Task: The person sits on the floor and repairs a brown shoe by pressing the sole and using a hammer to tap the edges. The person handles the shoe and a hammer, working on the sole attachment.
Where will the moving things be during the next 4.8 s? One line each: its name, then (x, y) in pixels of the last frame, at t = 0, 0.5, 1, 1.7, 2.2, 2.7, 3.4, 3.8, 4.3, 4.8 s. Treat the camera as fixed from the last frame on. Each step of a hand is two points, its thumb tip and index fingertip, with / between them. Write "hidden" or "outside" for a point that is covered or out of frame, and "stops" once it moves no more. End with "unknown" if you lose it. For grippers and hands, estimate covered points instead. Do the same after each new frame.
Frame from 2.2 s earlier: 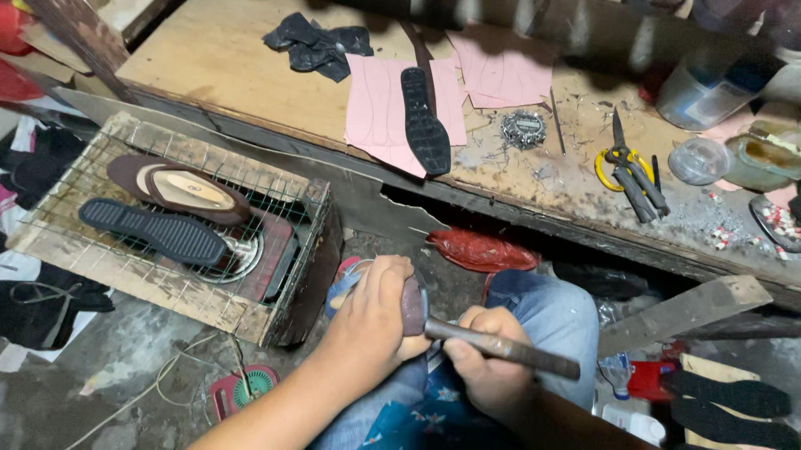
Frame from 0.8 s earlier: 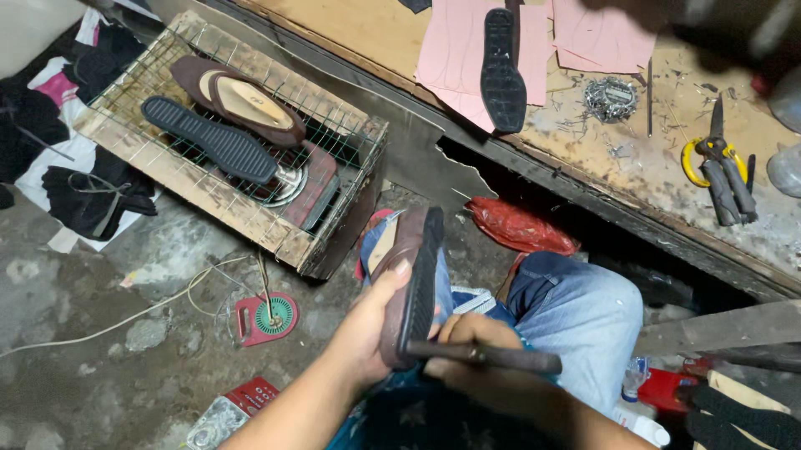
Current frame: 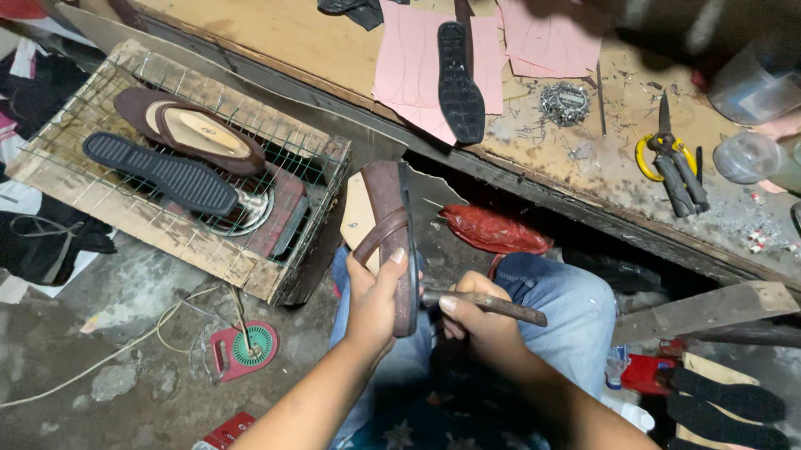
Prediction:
brown strap shoe with black sole: (386, 238) (388, 240) (416, 254) (453, 283) (442, 280) (440, 287) (451, 281) (444, 286) (442, 289) (456, 267)
cobbler's hammer with wooden handle: (478, 302) (472, 299) (508, 314) (563, 285) (519, 261) (475, 230) (558, 274) (511, 244) (457, 222) (510, 315)
left hand: (401, 257)/(384, 243) (407, 275)/(384, 246) (361, 239)/(373, 208) (409, 214)/(400, 245) (409, 215)/(402, 244) (409, 220)/(402, 249) (427, 227)/(401, 231) (424, 229)/(397, 228) (420, 230)/(401, 242) (408, 253)/(403, 238)
right hand: (437, 308)/(456, 314) (435, 298)/(453, 303) (473, 334)/(496, 295) (526, 303)/(534, 300) (487, 281)/(494, 274) (460, 273)/(473, 260) (519, 295)/(526, 289) (479, 273)/(487, 265) (436, 259)/(452, 244) (491, 341)/(490, 325)

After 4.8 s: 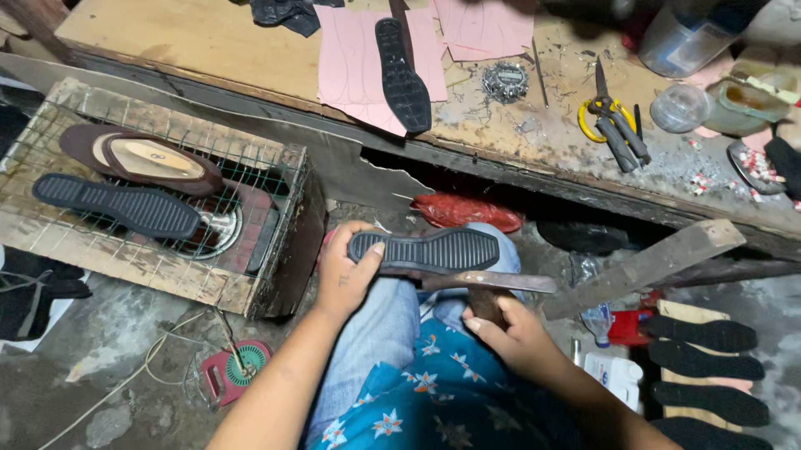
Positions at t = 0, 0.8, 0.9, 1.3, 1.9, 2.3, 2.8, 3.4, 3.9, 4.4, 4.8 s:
brown strap shoe with black sole: (425, 252) (428, 254) (420, 256) (429, 252) (432, 252) (418, 256) (416, 258) (430, 261) (442, 253) stops
cobbler's hammer with wooden handle: (484, 290) (532, 296) (459, 273) (457, 280) (583, 310) (449, 268) (463, 269) (531, 283) (681, 299) (636, 301) (533, 275)
left hand: (378, 247)/(371, 233) (383, 248)/(378, 239) (383, 247)/(378, 237) (383, 248)/(378, 237) (385, 249)/(379, 238) (386, 247)/(380, 234) (389, 257)/(383, 234) (400, 287)/(389, 244) (415, 256)/(415, 239) stops
right hand: (470, 318)/(467, 303) (478, 302)/(482, 295) (473, 305)/(484, 292) (476, 314)/(482, 287) (501, 306)/(508, 291) (462, 306)/(475, 291) (475, 314)/(488, 301) (471, 322)/(469, 305) (575, 329)/(574, 294) (547, 300)/(544, 292) (541, 309)/(552, 299)

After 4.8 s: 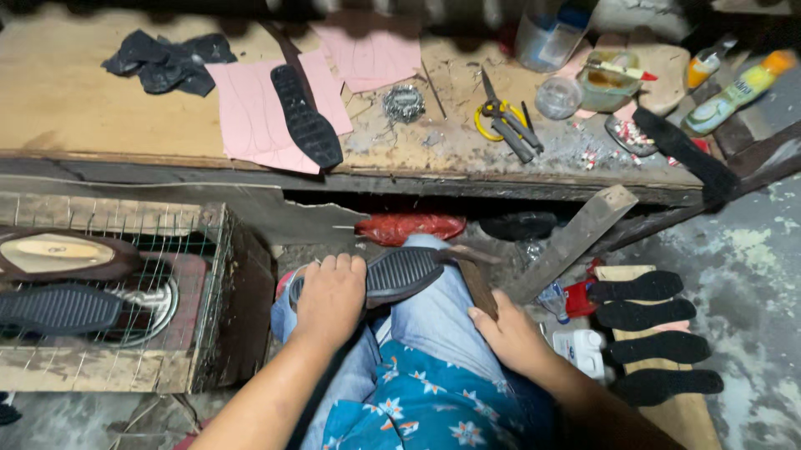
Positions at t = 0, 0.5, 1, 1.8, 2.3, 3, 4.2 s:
brown strap shoe with black sole: (380, 278) (381, 276) (381, 271) (381, 275) (370, 283) (326, 342) (330, 339)
cobbler's hammer with wooden handle: (472, 274) (523, 263) (426, 297) (455, 271) (504, 269) (403, 293) (378, 287)
left hand: (354, 282)/(355, 273) (356, 281)/(356, 272) (359, 277)/(359, 264) (355, 282)/(356, 270) (335, 312)/(331, 261) (308, 284)/(311, 278) (316, 282)/(317, 286)
right hand: (486, 304)/(494, 292) (489, 316)/(493, 306) (452, 327)/(463, 312) (474, 307)/(486, 298) (492, 308)/(492, 302) (390, 311)/(395, 320) (354, 306)/(359, 299)

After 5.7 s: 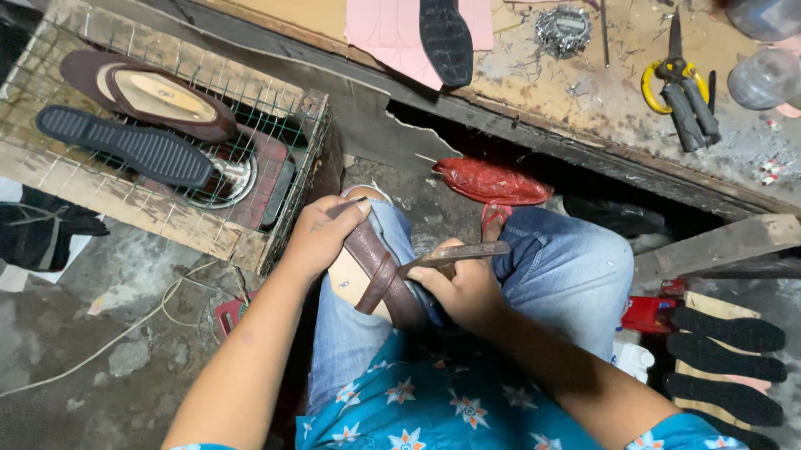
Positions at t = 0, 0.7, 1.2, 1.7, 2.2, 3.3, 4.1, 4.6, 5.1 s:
brown strap shoe with black sole: (372, 269) (343, 248) (351, 252) (335, 232) (365, 267) (382, 296) (367, 243) (372, 224) (373, 216)
cobbler's hammer with wooden handle: (451, 256) (458, 258) (440, 230) (462, 217) (478, 276) (493, 323) (470, 327) (466, 305) (468, 279)
left hand: (365, 210)/(363, 211) (307, 185)/(305, 188) (328, 186)/(320, 185) (333, 191)/(315, 154) (383, 290)/(373, 224) (398, 323)/(392, 270) (368, 271)/(359, 241) (373, 251)/(359, 223) (376, 239)/(357, 218)
right hand: (419, 277)/(428, 270) (424, 276)/(435, 267) (401, 250)/(416, 239) (426, 235)/(429, 233) (431, 274)/(460, 270) (435, 318)/(470, 313) (425, 331)/(455, 325) (422, 311)/(437, 310) (424, 290)/(446, 290)

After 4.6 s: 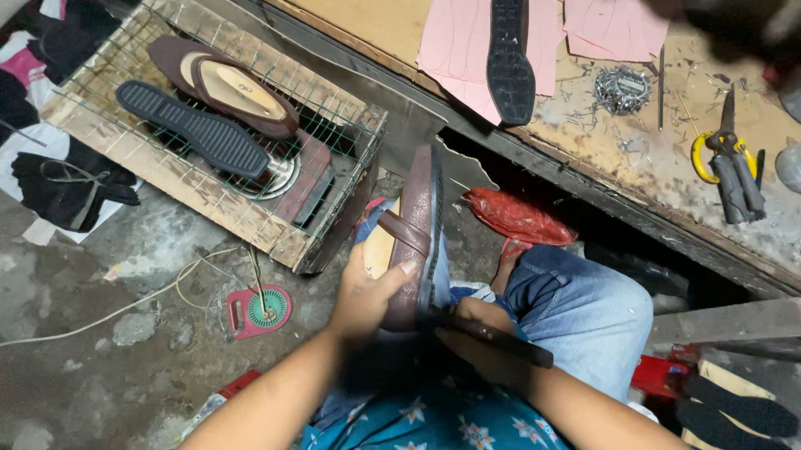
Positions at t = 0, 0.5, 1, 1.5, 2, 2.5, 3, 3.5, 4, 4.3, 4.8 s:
brown strap shoe with black sole: (411, 241) (412, 233) (409, 221) (408, 220) (412, 218) (410, 188) (407, 224) (390, 245) (399, 222) (402, 222) (412, 224)
cobbler's hammer with wooden handle: (487, 336) (492, 311) (485, 296) (477, 274) (479, 260) (491, 282) (496, 313) (501, 295) (517, 294) (486, 295) (474, 287)
left hand: (409, 268)/(396, 238) (413, 257)/(395, 232) (412, 247)/(393, 225) (415, 245)/(391, 227) (420, 241)/(388, 225) (431, 236)/(380, 212) (427, 289)/(386, 245) (384, 187)/(382, 177) (409, 160)/(405, 164) (415, 163)/(409, 163) (428, 168)/(415, 163)
right hand: (442, 335)/(457, 336) (448, 315)/(468, 318) (445, 298)/(458, 303) (442, 265)/(456, 274) (445, 260)/(459, 265) (466, 276)/(464, 271) (452, 323)/(471, 305) (465, 287)/(462, 286) (491, 303)/(507, 267) (467, 305)/(469, 290) (463, 294)/(464, 272)

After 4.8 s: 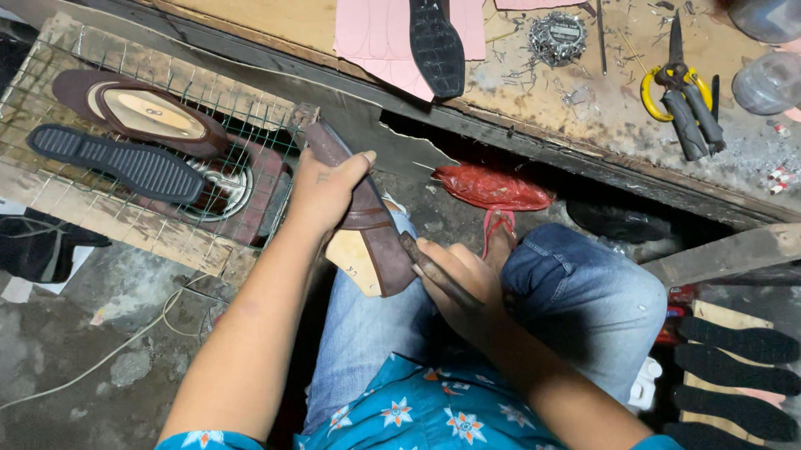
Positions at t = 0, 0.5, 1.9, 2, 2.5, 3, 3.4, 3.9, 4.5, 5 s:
cobbler's hammer with wooden handle: (437, 274) (436, 294) (427, 226) (428, 236) (432, 251) (456, 270) (453, 300) (440, 297) (458, 282) (440, 297)
left hand: (368, 159)/(356, 156) (367, 160)/(356, 159) (366, 152)/(368, 170) (366, 154)/(368, 170) (361, 153)/(364, 168) (367, 162)/(362, 160) (370, 153)/(371, 164) (366, 145)/(370, 159) (401, 155)/(373, 152) (397, 150)/(361, 143)
right hand: (427, 282)/(423, 260) (430, 291)/(425, 267) (402, 235)/(416, 213) (404, 245)/(414, 217) (412, 268)/(421, 236) (426, 278)/(429, 255) (433, 296)/(435, 283) (423, 293)/(411, 274) (432, 297)/(428, 279) (412, 294)/(412, 278)

